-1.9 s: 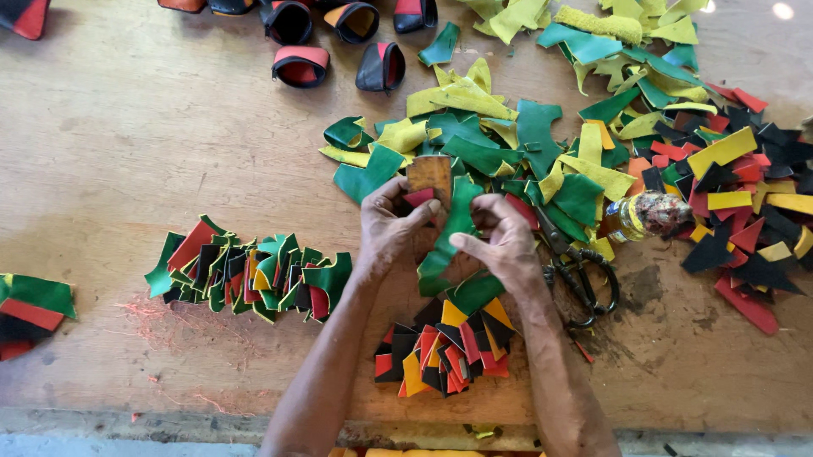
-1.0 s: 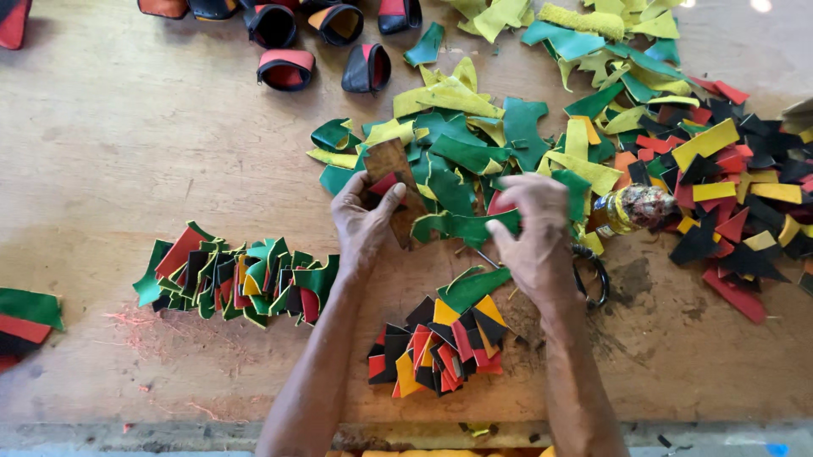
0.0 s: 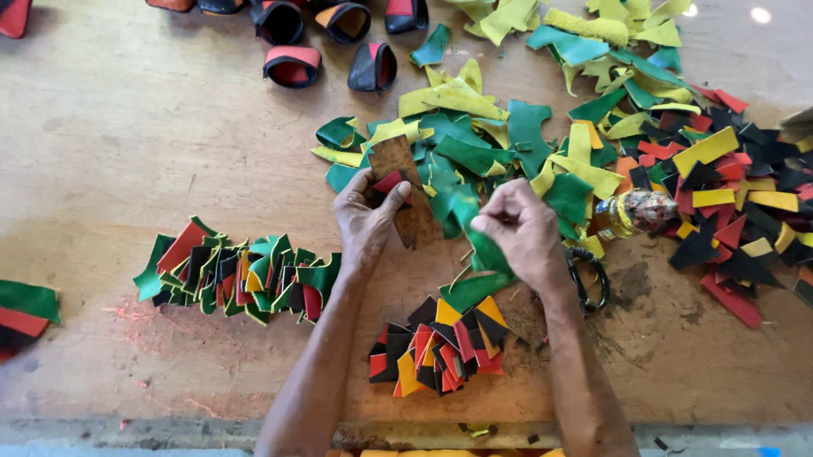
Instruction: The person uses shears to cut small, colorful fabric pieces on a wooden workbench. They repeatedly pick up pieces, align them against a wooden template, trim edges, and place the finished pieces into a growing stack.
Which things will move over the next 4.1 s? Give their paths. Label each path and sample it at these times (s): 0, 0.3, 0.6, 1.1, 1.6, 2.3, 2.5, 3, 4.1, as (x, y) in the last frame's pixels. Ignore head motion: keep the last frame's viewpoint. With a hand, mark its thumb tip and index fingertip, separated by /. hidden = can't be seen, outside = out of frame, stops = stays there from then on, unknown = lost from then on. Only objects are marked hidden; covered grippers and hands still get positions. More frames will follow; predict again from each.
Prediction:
wooden template: (405, 193) (415, 203) (420, 207) (425, 212) (427, 214) (428, 212) (429, 212) (428, 211) (417, 213)
green fabric piece: (473, 228) (460, 216) (451, 229) (454, 221) (454, 224) (454, 225) (453, 221) (450, 217) (438, 219)
small red and black fabric piece: (387, 183) (400, 192) (407, 197) (416, 198) (422, 201) (426, 201) (424, 201) (422, 199) (409, 197)
left hand: (406, 186)/(396, 171) (419, 197)/(410, 179) (426, 204)/(417, 177) (432, 207)/(413, 183) (438, 211)/(423, 188) (433, 208)/(421, 189) (434, 207)/(420, 191) (431, 205)/(417, 187) (429, 206)/(408, 189)
right hand: (474, 222)/(490, 207) (468, 228)/(473, 192) (457, 234)/(457, 195) (450, 229)/(454, 181) (447, 229)/(450, 185) (446, 221)/(449, 192) (444, 226)/(448, 190) (445, 234)/(445, 189) (487, 208)/(482, 190)

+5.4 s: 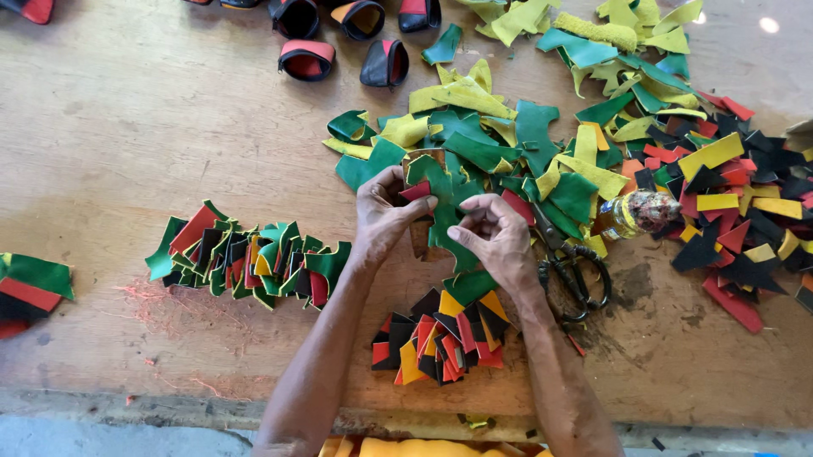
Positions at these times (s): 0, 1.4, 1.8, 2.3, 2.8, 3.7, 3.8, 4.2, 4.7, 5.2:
black metal shears: (563, 260) (563, 260) (563, 260) (563, 260) (563, 260) (559, 254) (566, 259) (534, 277) stops
wooden template: (422, 206) (428, 212) (426, 211) (428, 211) (428, 215) (432, 189) (433, 186) (435, 173) stops
green fabric piece: (446, 213) (451, 223) (449, 219) (450, 220) (458, 220) (458, 205) (456, 207) (464, 232) (462, 234) (458, 239)
left hand: (435, 199)/(422, 184) (441, 207)/(433, 187) (437, 203)/(428, 183) (440, 205)/(431, 187) (445, 207)/(427, 175) (464, 190)/(466, 187) (465, 185)/(468, 188) (496, 206)/(498, 203) (493, 203)/(496, 202) (492, 217)/(491, 223)
right hand: (452, 232)/(464, 208) (467, 219)/(464, 207) (453, 233)/(458, 211) (451, 239)/(458, 211) (465, 222)/(468, 204) (564, 283)/(574, 266) (560, 291)/(571, 281) (519, 309)/(522, 290) (520, 312)/(522, 294) (518, 305)/(528, 304)

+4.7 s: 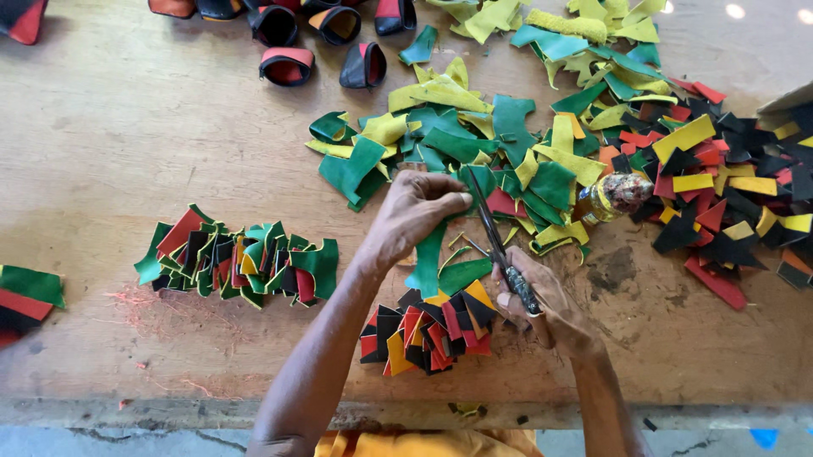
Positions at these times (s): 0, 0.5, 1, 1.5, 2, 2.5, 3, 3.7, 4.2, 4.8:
black metal shears: (503, 260) (503, 265) (523, 240) (506, 266) (483, 259) (489, 250) (513, 242) (491, 255) stops
green fabric piece: (440, 228) (436, 233) (447, 215) (439, 167) (454, 156) (451, 172) (464, 183) (472, 163) (468, 161) (461, 160)
left hand: (468, 197)/(471, 196) (468, 210)/(467, 217) (446, 182)/(437, 179) (435, 163)/(423, 155) (445, 163)/(425, 152) (459, 174)/(450, 162) (467, 184)/(465, 172) (476, 180)/(466, 137) (472, 179)/(460, 133) (468, 177)/(458, 134)
right hand: (498, 300)/(501, 284) (499, 295)/(508, 294) (514, 279)/(512, 270) (508, 325)/(494, 311) (478, 307)/(470, 293) (478, 286)/(480, 278) (496, 276)/(504, 269) (475, 294)/(473, 271) (477, 291)/(478, 276) (475, 291)/(479, 280)

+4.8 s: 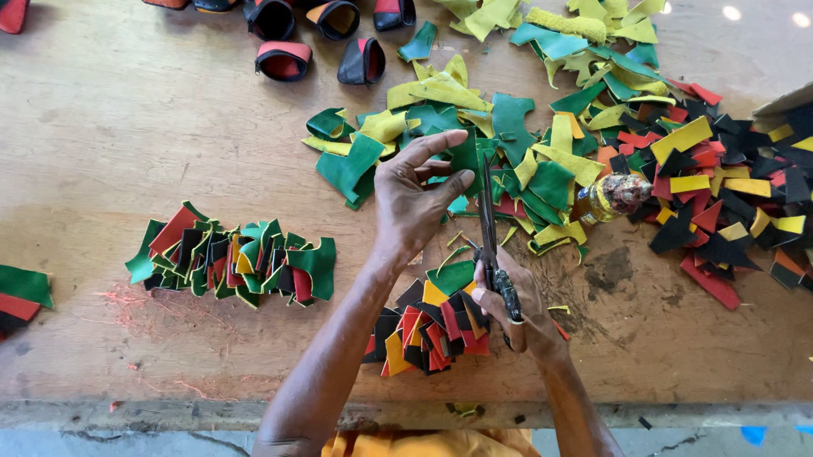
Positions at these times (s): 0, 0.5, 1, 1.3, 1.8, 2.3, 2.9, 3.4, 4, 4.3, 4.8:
black metal shears: (490, 258) (490, 256) (491, 257) (492, 257) (493, 256) (494, 255) (493, 249) (494, 247) (496, 243) (500, 228) (507, 223)
green fabric piece: (465, 160) (466, 159) (467, 157) (469, 158) (469, 158) (474, 169) (474, 169) (477, 173) (480, 179) (476, 180) (451, 245)
left hand: (472, 178)/(463, 133) (472, 176)/(464, 131) (474, 177)/(466, 131) (474, 177)/(466, 130) (473, 178)/(468, 132) (480, 189)/(475, 143) (479, 190)/(476, 143) (481, 194)/(479, 148) (485, 198)/(484, 153) (480, 196)/(480, 153) (445, 256)/(437, 224)
right hand: (476, 292)/(480, 281) (476, 288)/(483, 285) (474, 289)/(484, 282) (474, 285)/(483, 283) (474, 280)/(482, 283) (472, 289)/(475, 270) (472, 275)/(477, 276) (471, 276)/(477, 270) (473, 266)/(480, 266) (483, 250)/(496, 257) (463, 255)/(469, 214)

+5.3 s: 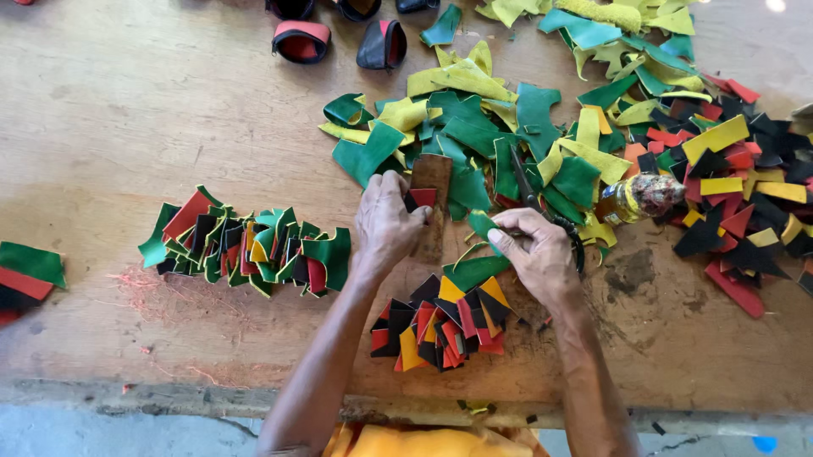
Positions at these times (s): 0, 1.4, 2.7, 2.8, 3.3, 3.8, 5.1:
wooden template: (429, 206) (437, 201) (423, 186) (421, 184) (419, 183) (410, 190) (411, 209)
green fabric piece: (485, 228) (456, 200) (443, 195) (442, 191) (438, 194) (432, 187) (430, 228)
small red and black fabric piece: (422, 198) (429, 192) (414, 189) (413, 191) (410, 189) (399, 182) (377, 234)
left hand: (429, 208)/(403, 188) (444, 203)/(438, 181) (432, 199)/(425, 182) (434, 199)/(426, 179) (429, 198)/(420, 182) (420, 189)/(407, 177) (365, 223)/(379, 209)
right hand: (494, 237)/(496, 222) (457, 207)/(457, 181) (447, 218)/(443, 186) (440, 214)/(440, 185) (437, 220)/(441, 179) (458, 202)/(456, 181) (431, 232)/(426, 210)

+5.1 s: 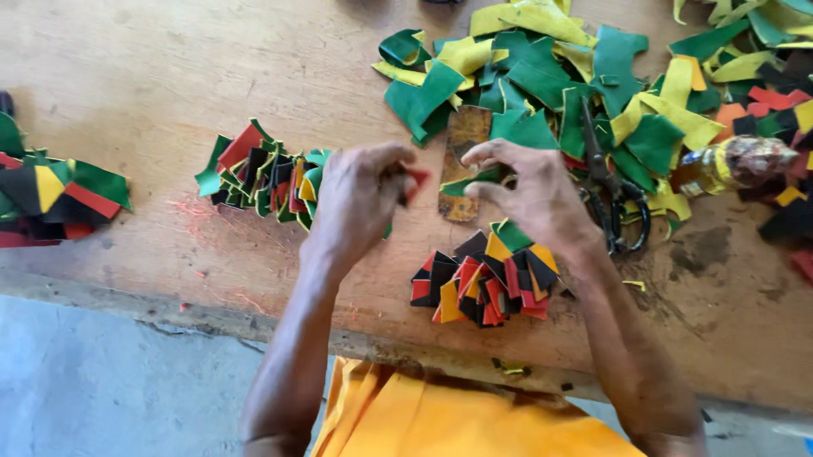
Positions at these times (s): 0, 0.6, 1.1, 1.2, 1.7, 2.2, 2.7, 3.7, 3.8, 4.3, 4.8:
green fabric piece: (467, 184) (429, 193) (439, 175) (442, 172) (440, 178) (431, 193) (447, 200) (384, 216) (380, 220) (376, 209) (376, 209)
small red and black fabric piece: (412, 183) (420, 208) (424, 204) (421, 200) (411, 195) (400, 189) (390, 184) hidden hidden hidden (365, 204)
left hand: (400, 171)/(417, 158) (422, 214)/(410, 193) (425, 209)/(412, 190) (421, 207)/(413, 179) (435, 191)/(437, 165) (429, 191)/(428, 177) (383, 188)/(395, 167) (368, 205)/(373, 183) (361, 215)/(376, 198) (373, 210)/(370, 181) (471, 238)/(476, 232)
right hand: (468, 188)/(465, 164) (438, 195)/(449, 178) (437, 195)/(442, 162) (440, 191)/(445, 160) (442, 186)/(443, 164) (437, 188)/(439, 176) (450, 184)/(447, 175) (396, 231)/(397, 202) (385, 230)/(388, 202) (395, 215)/(395, 201) (511, 247)/(506, 215)

